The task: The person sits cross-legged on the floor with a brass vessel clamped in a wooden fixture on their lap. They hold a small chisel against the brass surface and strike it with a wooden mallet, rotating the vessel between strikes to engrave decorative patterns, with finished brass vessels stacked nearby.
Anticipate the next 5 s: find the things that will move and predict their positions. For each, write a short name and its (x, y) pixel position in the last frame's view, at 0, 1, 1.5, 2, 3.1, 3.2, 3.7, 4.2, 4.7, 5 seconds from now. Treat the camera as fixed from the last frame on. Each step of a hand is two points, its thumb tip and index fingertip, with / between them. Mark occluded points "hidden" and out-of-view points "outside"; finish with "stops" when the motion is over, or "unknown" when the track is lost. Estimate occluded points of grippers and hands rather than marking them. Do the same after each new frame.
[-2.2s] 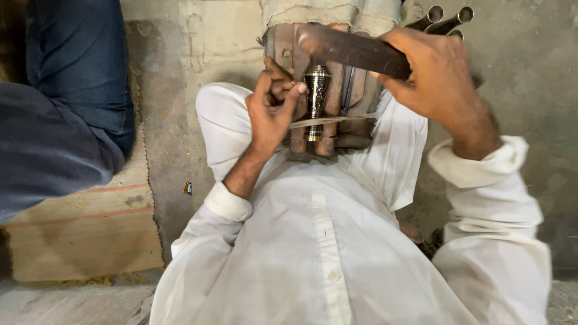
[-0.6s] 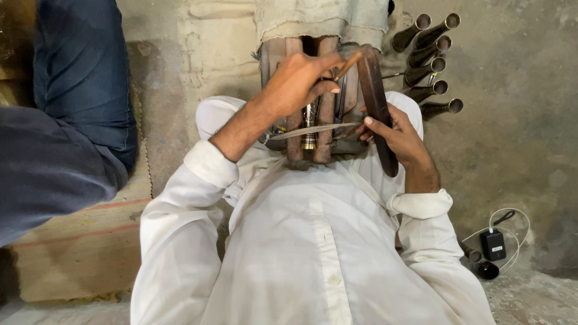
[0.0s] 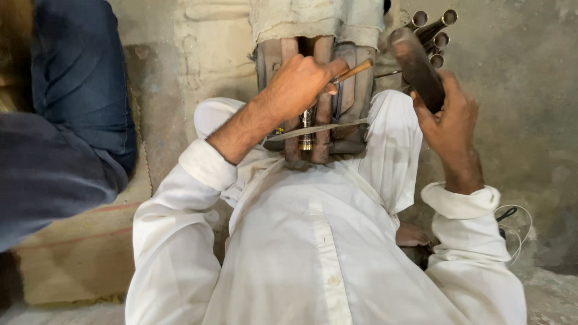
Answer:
dark wooden mallet stick: (424, 77) (420, 53) (421, 35) (419, 33) (422, 68) (422, 69) (423, 24) (395, 35) (417, 44) (408, 55)
small wooden-handled chisel: (347, 75) (317, 74) (298, 77) (312, 74) (334, 70) (327, 73) (301, 71) (286, 80) (276, 73) (270, 69)
left hand: (336, 89)/(340, 67) (321, 85)/(308, 76) (310, 85)/(294, 81) (318, 83)/(305, 77) (327, 87)/(332, 61) (325, 85)/(322, 65) (312, 83)/(298, 74) (308, 88)/(293, 87) (306, 91)/(294, 84) (294, 82)/(280, 73)
right hand: (413, 95)/(429, 76) (414, 64)/(416, 44) (424, 43)/(425, 26) (422, 55)/(416, 25) (420, 83)/(428, 62) (420, 77)/(421, 56) (404, 42)/(390, 17) (383, 37)/(370, 26) (384, 40)/(376, 38) (397, 65)/(384, 38)

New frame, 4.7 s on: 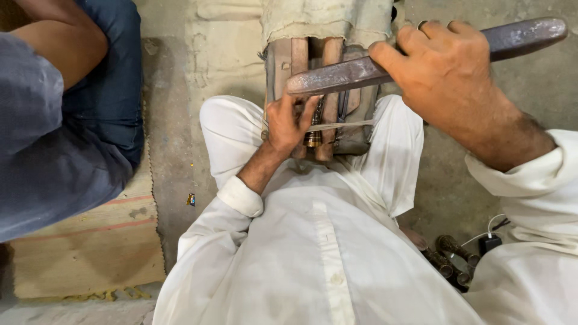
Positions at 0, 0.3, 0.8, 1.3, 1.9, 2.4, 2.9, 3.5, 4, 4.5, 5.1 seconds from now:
dark wooden mallet stick: (426, 57) (417, 67) (405, 72) (401, 97) (425, 100) (433, 87) (439, 61) (409, 90) (425, 100) (417, 120) (431, 128)
small wooden-handled chisel: (288, 77) (283, 73) (297, 67) (312, 61) (354, 85) (344, 77) (330, 73) (345, 71) (358, 89) (363, 98) (360, 102)
left hand: (315, 96)/(304, 89) (305, 86)/(292, 77) (314, 102)/(305, 95) (322, 83)/(316, 63) (343, 99)/(352, 78) (337, 95)/(336, 74) (332, 89)/(327, 67) (341, 92)/(341, 68) (346, 100)/(356, 82) (346, 109)/(359, 91) (343, 110)/(353, 95)
right hand: (396, 52)/(388, 49) (406, 76)/(395, 50) (406, 63)/(396, 48) (389, 116)/(397, 97) (420, 114)/(435, 91) (421, 98)/(428, 68) (428, 69)/(428, 42) (400, 110)/(409, 86) (421, 114)/(435, 95) (411, 134)/(425, 118) (411, 139)/(435, 121)

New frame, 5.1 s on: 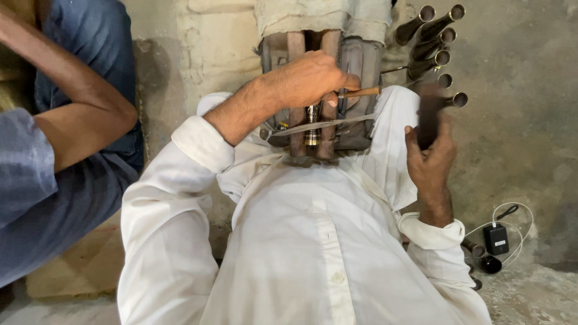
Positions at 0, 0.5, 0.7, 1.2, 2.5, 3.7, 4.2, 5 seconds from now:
dark wooden mallet stick: (430, 117) (444, 109) (439, 109) (421, 105) (438, 44) (446, 87) (434, 95) (422, 62)
small wooden-handled chisel: (355, 93) (351, 87) (350, 85) (356, 91) (315, 75) (347, 84) (344, 91) (317, 79)
left hand: (338, 103)/(347, 86) (338, 101)/(347, 80) (340, 100)/(343, 81) (340, 102)/(354, 81) (318, 88)/(314, 66) (341, 98)/(345, 80) (336, 101)/(341, 87) (314, 92)/(319, 73)
right hand: (410, 129)/(434, 110) (423, 116)/(447, 102) (418, 116)/(441, 106) (415, 119)/(429, 98) (423, 57)/(403, 25) (443, 95)/(440, 66) (432, 106)/(443, 81) (416, 68)/(408, 46)

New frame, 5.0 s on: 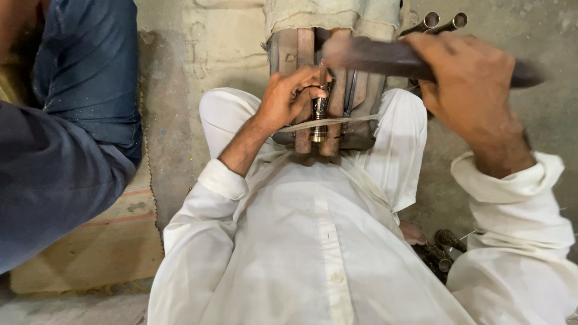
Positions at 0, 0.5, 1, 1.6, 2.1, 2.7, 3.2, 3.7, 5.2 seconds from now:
dark wooden mallet stick: (432, 63) (409, 26) (378, 17) (411, 43) (450, 78) (429, 104) (425, 62) (424, 59) (428, 99)
small wooden-handled chisel: (323, 77) (306, 70) (296, 75) (317, 75) (344, 85) (343, 92) (325, 78) (323, 82) (328, 79)
left hand: (319, 90)/(326, 70) (316, 87)/(311, 70) (311, 91)/(302, 79) (322, 93)/(316, 73) (338, 98)/(342, 80) (326, 98)/(339, 85) (324, 98)/(324, 73) (327, 100)/(321, 78) (330, 101)/(325, 80)
right hand: (424, 69)/(418, 46) (385, 43)/(364, 12) (379, 35)/(382, 14) (404, 52)/(397, 24) (442, 89)/(437, 58) (429, 112)/(432, 88) (425, 74)/(421, 47) (422, 71)/(418, 47) (423, 113)/(429, 89)

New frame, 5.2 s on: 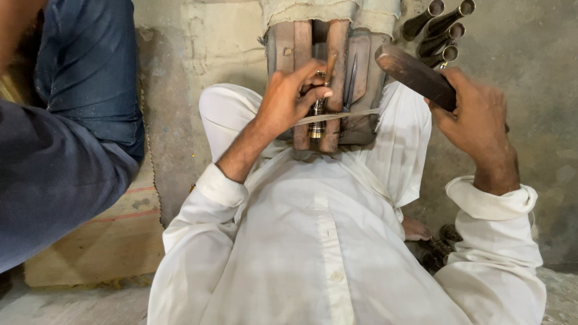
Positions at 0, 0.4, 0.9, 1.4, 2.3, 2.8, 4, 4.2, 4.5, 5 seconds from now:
dark wooden mallet stick: (438, 88) (438, 65) (446, 46) (437, 52) (327, 65) (370, 52) (438, 102) (432, 109) (429, 101) (404, 35)
small wooden-handled chisel: (330, 70) (327, 86) (322, 81) (316, 80) (275, 82) (300, 80) (346, 93) (346, 95) (312, 78) (306, 88)
left hand: (332, 93)/(327, 71) (329, 100)/(321, 81) (327, 97)/(316, 77) (323, 96)/(312, 82) (294, 101)/(286, 84) (314, 94)/(300, 86) (336, 107)/(343, 91) (330, 104)/(344, 85) (321, 96)/(310, 77) (322, 99)/(308, 88)
right hand: (433, 104)/(438, 77) (427, 73)/(422, 45) (428, 56)/(418, 26) (417, 62)/(406, 32) (306, 82)/(323, 57) (360, 66)/(365, 37) (434, 111)/(441, 87) (430, 118)/(432, 95) (424, 111)/(424, 85) (405, 57)/(394, 32)

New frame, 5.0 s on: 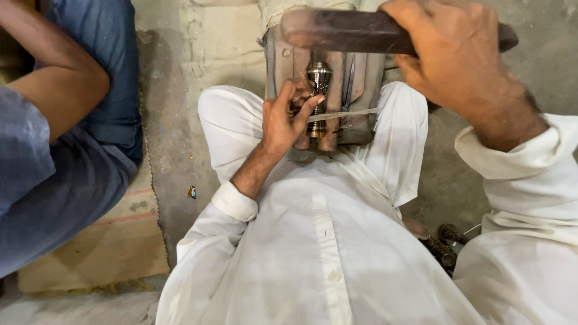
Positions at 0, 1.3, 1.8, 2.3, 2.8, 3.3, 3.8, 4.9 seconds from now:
dark wooden mallet stick: (399, 32) (434, 62) (455, 70) (445, 81) (435, 86) (433, 114) (400, 111) (327, 66)
small wooden-handled chisel: (303, 88) (322, 92) (335, 91) (350, 87) (356, 91) (360, 101) (335, 70) (287, 105)
left hand: (319, 98)/(306, 87) (329, 101)/(322, 87) (334, 103)/(329, 88) (337, 102)/(342, 84) (342, 108)/(353, 88) (344, 114)/(356, 94) (329, 94)/(337, 72) (295, 123)/(292, 106)
right hand: (400, 55)/(389, 30) (420, 65)/(418, 48) (441, 80)/(439, 51) (435, 89)/(440, 66) (415, 118)/(428, 96) (412, 126)/(427, 112) (385, 128)/(394, 116) (302, 88)/(325, 58)

